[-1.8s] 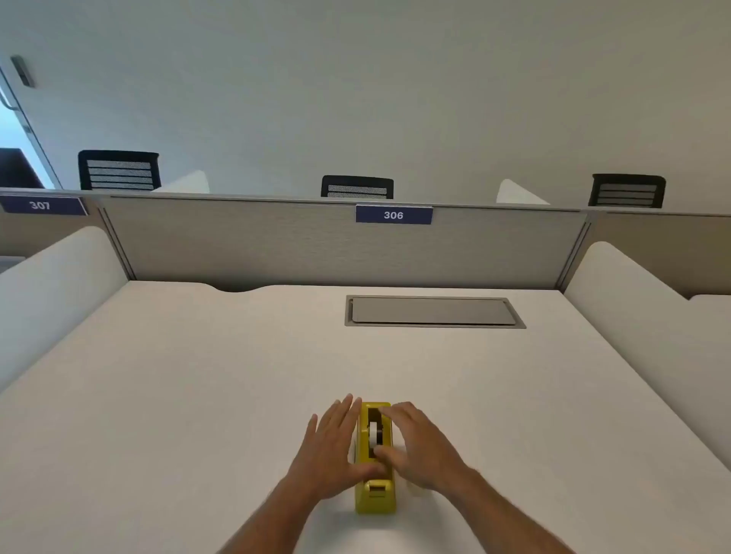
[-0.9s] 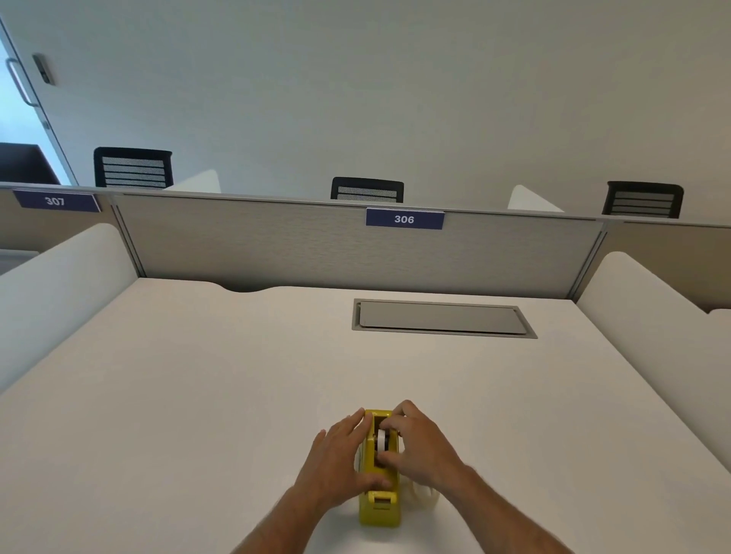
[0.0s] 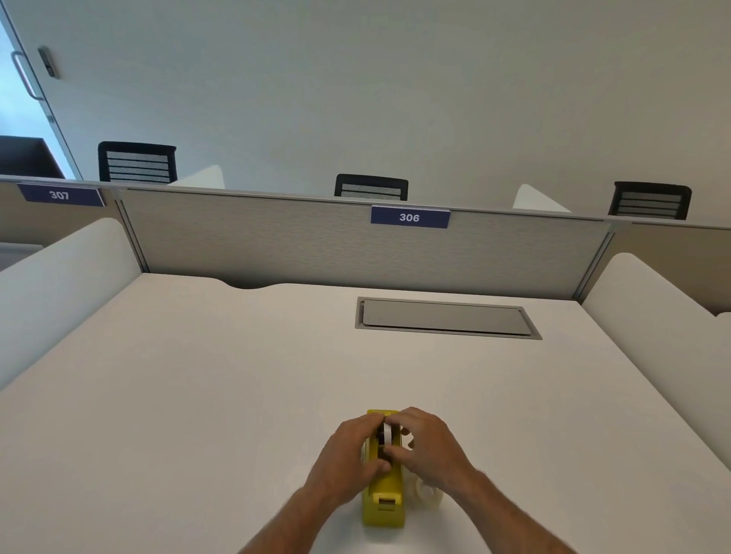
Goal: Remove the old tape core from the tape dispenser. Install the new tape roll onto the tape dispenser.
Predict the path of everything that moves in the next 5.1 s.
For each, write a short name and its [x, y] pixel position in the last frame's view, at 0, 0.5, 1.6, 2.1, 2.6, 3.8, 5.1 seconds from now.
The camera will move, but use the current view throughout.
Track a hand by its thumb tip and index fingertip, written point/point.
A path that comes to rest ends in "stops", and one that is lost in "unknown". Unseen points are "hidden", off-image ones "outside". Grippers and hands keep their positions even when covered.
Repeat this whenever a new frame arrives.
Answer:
empty white tape core: [387, 434] [388, 433] [395, 436] [395, 438] [392, 445] [431, 450] [427, 452]
black dispenser spindle: [383, 435] [382, 434] [396, 438] [396, 440] [394, 447] [384, 434] [385, 440]
left hand: [389, 466]/[390, 417] [382, 447]/[385, 411] [384, 453]/[386, 419] [389, 455]/[397, 419] [382, 468]/[400, 427] [387, 445]/[384, 422] [387, 453]/[383, 431]
right hand: [385, 449]/[379, 422] [381, 447]/[383, 422] [390, 444]/[395, 424] [394, 442]/[391, 428] [396, 439]/[390, 429] [440, 444]/[431, 439] [415, 502]/[414, 469]

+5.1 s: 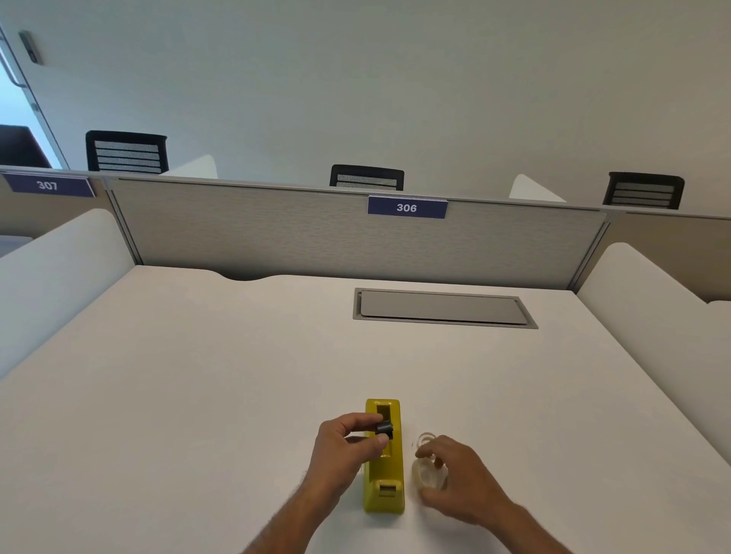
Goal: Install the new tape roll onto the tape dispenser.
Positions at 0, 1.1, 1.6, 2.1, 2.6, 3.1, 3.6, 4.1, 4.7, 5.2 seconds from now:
black dispenser spindle: [385, 428] [400, 440] [399, 444] [387, 434] [378, 424] [383, 425] [380, 425] [380, 429] [380, 432] hidden
cream tape roll: [429, 474] [409, 440] [407, 444] [394, 435] [383, 422] [389, 426] [386, 423] [385, 426] stops
left hand: [387, 440]/[383, 420] [400, 449]/[401, 424] [401, 451]/[406, 429] [386, 443]/[396, 420] [377, 432]/[376, 406] [386, 433]/[379, 401] [380, 430]/[377, 399] [377, 437]/[380, 407] [391, 441]/[386, 401] [394, 442]/[385, 407]
right hand: [415, 488]/[414, 457] [409, 445]/[407, 421] [404, 449]/[402, 425] [402, 439]/[393, 421] [392, 428]/[386, 407] [394, 429]/[392, 405] [395, 429]/[390, 407] [397, 440]/[389, 420] [382, 435]/[375, 416] [386, 426]/[386, 431]

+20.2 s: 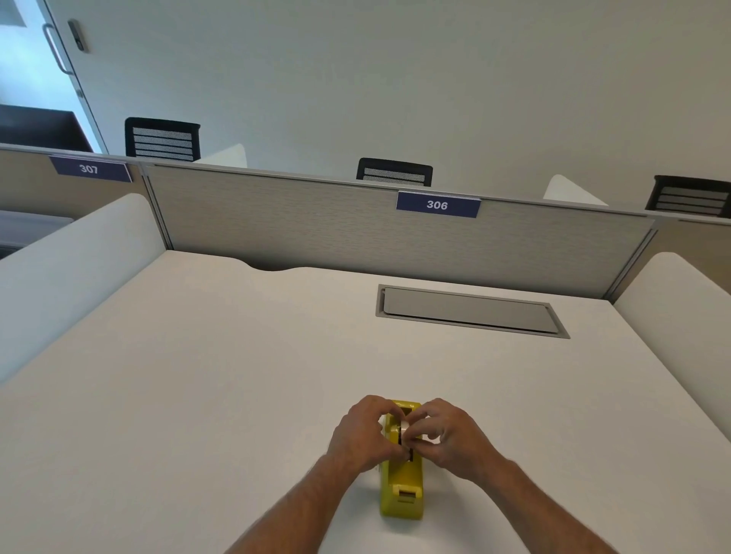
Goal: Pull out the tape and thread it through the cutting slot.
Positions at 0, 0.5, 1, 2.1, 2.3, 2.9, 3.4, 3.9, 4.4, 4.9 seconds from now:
right hand: [407, 444]/[400, 436] [405, 443]/[398, 434] [407, 442]/[403, 436] [409, 443]/[406, 439] [411, 446]/[407, 444] [409, 441]/[403, 433] [408, 440]/[405, 438] [405, 442]/[401, 428] [406, 441]/[401, 434] [404, 423]/[404, 428]

